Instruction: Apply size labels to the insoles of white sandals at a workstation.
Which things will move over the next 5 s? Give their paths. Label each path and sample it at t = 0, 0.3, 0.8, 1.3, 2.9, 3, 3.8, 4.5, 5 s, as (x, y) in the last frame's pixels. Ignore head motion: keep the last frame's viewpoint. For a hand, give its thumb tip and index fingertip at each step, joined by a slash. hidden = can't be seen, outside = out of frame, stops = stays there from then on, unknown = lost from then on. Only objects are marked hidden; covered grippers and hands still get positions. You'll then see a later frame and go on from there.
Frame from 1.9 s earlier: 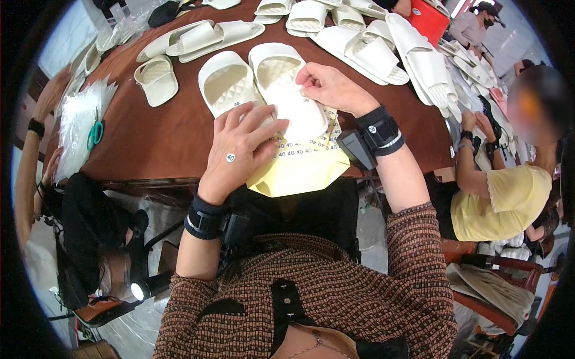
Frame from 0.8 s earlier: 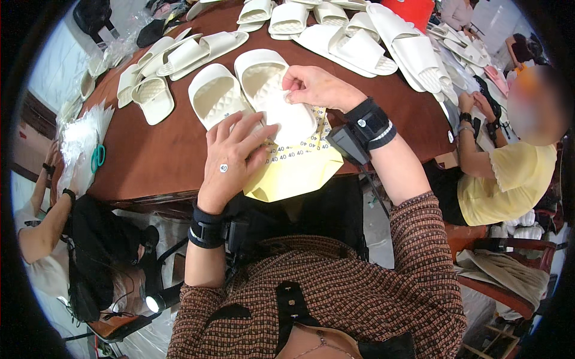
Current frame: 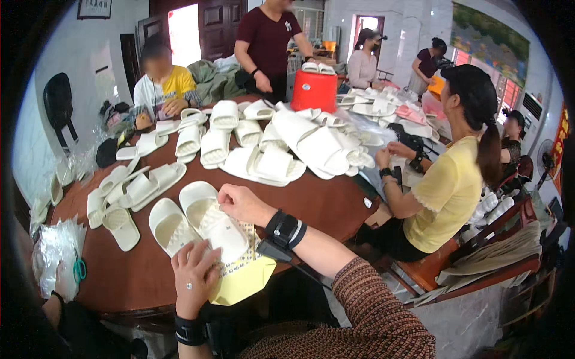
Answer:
white slide sandal: (174, 232) (174, 232) (174, 232) (174, 232) (187, 236) (187, 235) (181, 237) (175, 234) (173, 234)
white slide sandal: (213, 222) (215, 217) (215, 217) (218, 211) (219, 219) (220, 219) (221, 222) (220, 218) (218, 214)
left hand: (214, 269)/(217, 251) (214, 267)/(217, 249) (209, 269)/(212, 250) (202, 264)/(194, 241) (166, 241)/(156, 230) (165, 239)/(157, 230) (174, 242)/(174, 229) (173, 252)/(166, 230) (173, 253)/(164, 230)
right hand: (221, 207)/(222, 201) (221, 204)/(223, 191) (223, 199)/(224, 192) (229, 190)/(227, 180) (230, 199)/(225, 185) (230, 199)/(225, 185) (230, 200)/(222, 186) (227, 197)/(222, 182) (226, 192)/(222, 179)

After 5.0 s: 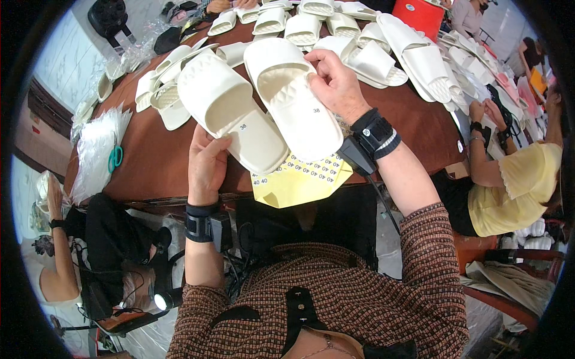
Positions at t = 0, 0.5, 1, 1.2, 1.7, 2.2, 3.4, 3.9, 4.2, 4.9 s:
white slide sandal: (232, 115) (230, 115) (229, 114) (228, 115) (235, 111) (233, 119) (231, 116) (229, 116) (229, 114) (218, 112)
white slide sandal: (294, 100) (294, 98) (293, 106) (292, 107) (302, 102) (302, 128) (303, 115) (314, 90) (327, 73) (298, 108)
right hand: (310, 77)/(308, 60) (313, 75)/(312, 58) (311, 83)/(305, 63) (311, 85)/(303, 63) (318, 83)/(312, 64) (311, 104)/(304, 90) (285, 96)/(281, 60) (322, 64)/(329, 54) (381, 43)/(379, 51) (369, 95)/(359, 96)

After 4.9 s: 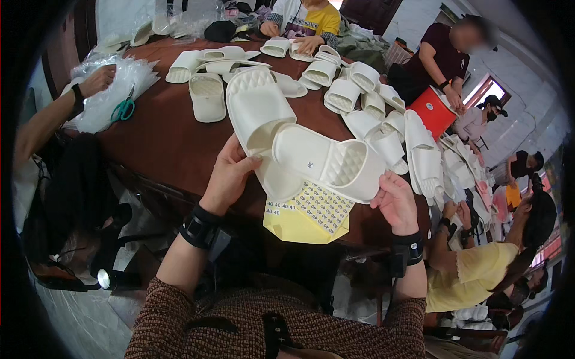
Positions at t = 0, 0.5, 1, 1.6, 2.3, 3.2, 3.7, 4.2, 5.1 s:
white slide sandal: (264, 133) (264, 123) (261, 120) (313, 102) (416, 123) (394, 120) stops
white slide sandal: (327, 163) (304, 163) (288, 153) (335, 134) (425, 136) (413, 132) stops
full sheet of size stickers: (325, 202) (325, 202) (325, 202) (325, 202) (325, 202) (317, 183) (325, 174) (334, 172) (346, 166)
partly used yellow sticker sheet: (302, 218) (302, 218) (302, 218) (302, 218) (302, 218) (307, 216) (308, 212) (311, 206) (313, 200)
left hand: (260, 159)/(258, 128) (263, 161)/(255, 127) (260, 160)/(254, 131) (259, 165)/(259, 138) (259, 165)/(266, 160) (269, 172)/(278, 166) (278, 209)/(284, 192) (269, 216)/(284, 196) (201, 112)/(191, 102)
right hand: (382, 176)/(374, 173) (345, 185)/(337, 179) (306, 167)/(296, 154) (350, 149)/(344, 143) (419, 136)/(424, 126) (340, 184)/(335, 172) (319, 222)/(317, 183) (334, 206)/(323, 183) (331, 202)/(325, 186)

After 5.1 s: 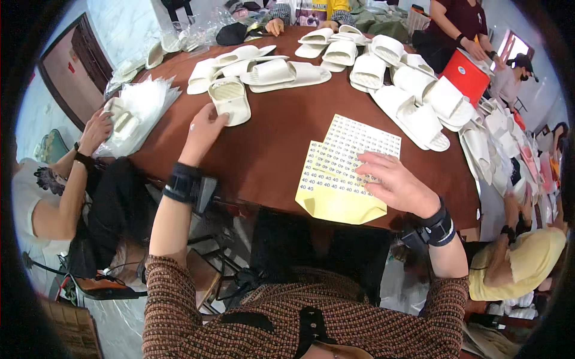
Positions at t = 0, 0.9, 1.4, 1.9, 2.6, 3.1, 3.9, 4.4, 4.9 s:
white slide sandal: (230, 101) (219, 80) (194, 49) (231, 102) (320, 132) (321, 139) (336, 131) (344, 131) (330, 134)
white slide sandal: (241, 68) (248, 65) (229, 60) (256, 118) (263, 142) (261, 144) (285, 143) (290, 143) (290, 143)
left hand: (227, 117)/(216, 110) (207, 84)/(210, 81) (172, 63)/(182, 48) (210, 126)/(223, 92) (315, 163)/(313, 132) (239, 161)/(235, 144) (282, 172)/(271, 149) (302, 177)/(310, 155) (318, 161)/(309, 134)
right hand: (369, 188)/(361, 173) (376, 191)/(369, 174) (376, 191)/(367, 173) (373, 190)/(365, 171) (341, 167)/(340, 128) (341, 158)/(337, 137) (355, 148)/(350, 131) (363, 158)/(360, 144) (350, 171)/(348, 156)

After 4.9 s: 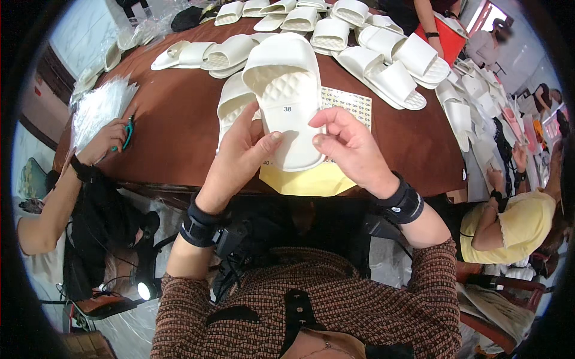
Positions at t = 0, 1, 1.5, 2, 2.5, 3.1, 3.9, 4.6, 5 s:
white slide sandal: (286, 101) (302, 133) (303, 136) stops
left hand: (277, 134)/(266, 106) (289, 168)/(288, 143) (293, 168)/(286, 129) stops
right hand: (315, 140)/(310, 123) (329, 152)/(327, 144) (309, 136)/(300, 126) (309, 135)/(296, 123) (310, 134)/(299, 120) (308, 133)/(296, 121) (306, 130)/(295, 119) (318, 143)/(309, 135) (318, 144)/(310, 135)

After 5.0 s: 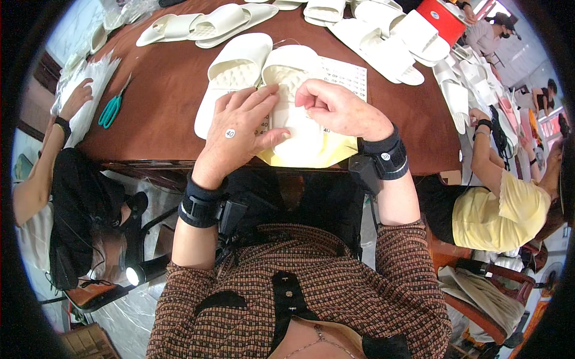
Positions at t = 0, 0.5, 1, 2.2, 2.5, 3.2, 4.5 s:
white slide sandal: (295, 106) (293, 105) (293, 104) (294, 104) (294, 104) (294, 105) (286, 94)
white slide sandal: (232, 85) (232, 85) (232, 85) (232, 85) (232, 85) (230, 84) (231, 67)
right hand: (310, 113)/(301, 103) (307, 106)/(301, 97) (307, 112)/(301, 102) (306, 107)/(306, 96) (307, 111)/(303, 98) (318, 70)/(326, 55) (311, 86)/(308, 44)

